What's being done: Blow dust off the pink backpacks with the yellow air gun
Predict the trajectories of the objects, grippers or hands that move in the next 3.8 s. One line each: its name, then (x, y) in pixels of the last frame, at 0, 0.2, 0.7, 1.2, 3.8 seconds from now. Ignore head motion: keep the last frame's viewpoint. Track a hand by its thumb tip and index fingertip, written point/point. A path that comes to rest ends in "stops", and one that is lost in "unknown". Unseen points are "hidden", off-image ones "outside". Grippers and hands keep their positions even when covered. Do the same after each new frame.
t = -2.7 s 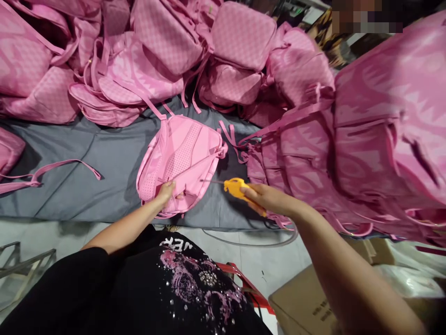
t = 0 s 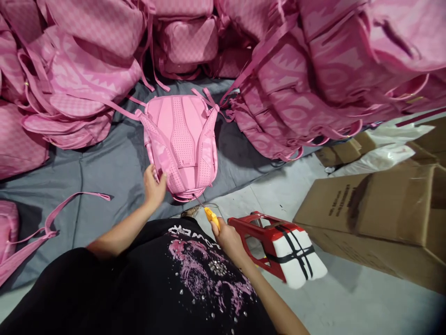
yellow air gun: (212, 218) (213, 217) (223, 215) (213, 216) (216, 211)
pink backpack: (180, 146) (182, 148) (207, 119) (166, 143) (173, 150)
left hand: (174, 173)/(168, 163) (191, 192)/(200, 172) (200, 148)/(190, 133) (171, 199)/(177, 177) (171, 152)/(166, 167)
right hand: (213, 222)/(215, 223) (214, 220)/(214, 221) (223, 224)/(218, 219) (216, 222)/(212, 224) (216, 211)/(226, 222)

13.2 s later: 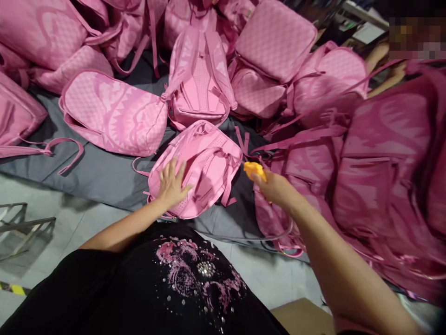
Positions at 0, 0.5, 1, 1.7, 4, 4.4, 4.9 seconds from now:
yellow air gun: (255, 172) (279, 179) (264, 209) (209, 234) (195, 244) (195, 245) (215, 273)
pink backpack: (197, 170) (198, 173) (200, 173) (200, 172) (208, 167) (207, 169) (248, 169)
left hand: (192, 185)/(184, 162) (197, 197)/(198, 187) (209, 209)/(207, 192) (170, 173)/(172, 177) (189, 206)/(203, 194) (190, 210)/(210, 202) (241, 177)/(238, 147)
right hand: (244, 177)/(248, 181) (267, 189)/(267, 191) (257, 212)/(258, 211) (205, 240)/(209, 243) (190, 247)/(192, 248) (193, 248)/(193, 248) (206, 273)/(203, 265)

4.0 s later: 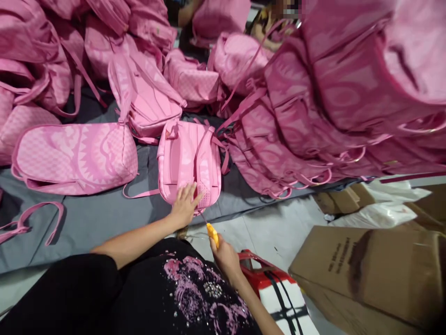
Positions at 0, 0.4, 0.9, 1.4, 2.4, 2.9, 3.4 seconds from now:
yellow air gun: (213, 234) (213, 236) (240, 246) (223, 228) (198, 210) (240, 210) (224, 212)
pink backpack: (190, 165) (190, 166) (221, 150) (200, 167) (207, 177) stops
left hand: (191, 205)/(197, 188) (194, 209)/(206, 192) (217, 158)/(204, 137) (187, 217)/(197, 196) (208, 167)/(206, 167) (203, 166)/(201, 168) (212, 165)/(208, 167)
right hand: (210, 239)/(212, 240) (213, 239)/(213, 239) (233, 250)/(228, 247) (222, 231)/(216, 232) (201, 196)/(205, 207) (237, 214)/(240, 216) (226, 206)/(223, 219)

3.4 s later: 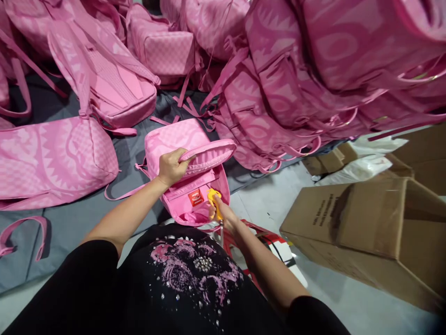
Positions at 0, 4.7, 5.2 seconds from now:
yellow air gun: (215, 199) hidden (176, 177)
pink backpack: (187, 170) (211, 145) (211, 145)
pink backpack: (106, 74) (106, 74) (118, 150)
left hand: (192, 156)/(189, 158) (102, 181)/(91, 160) (157, 143)/(154, 137)

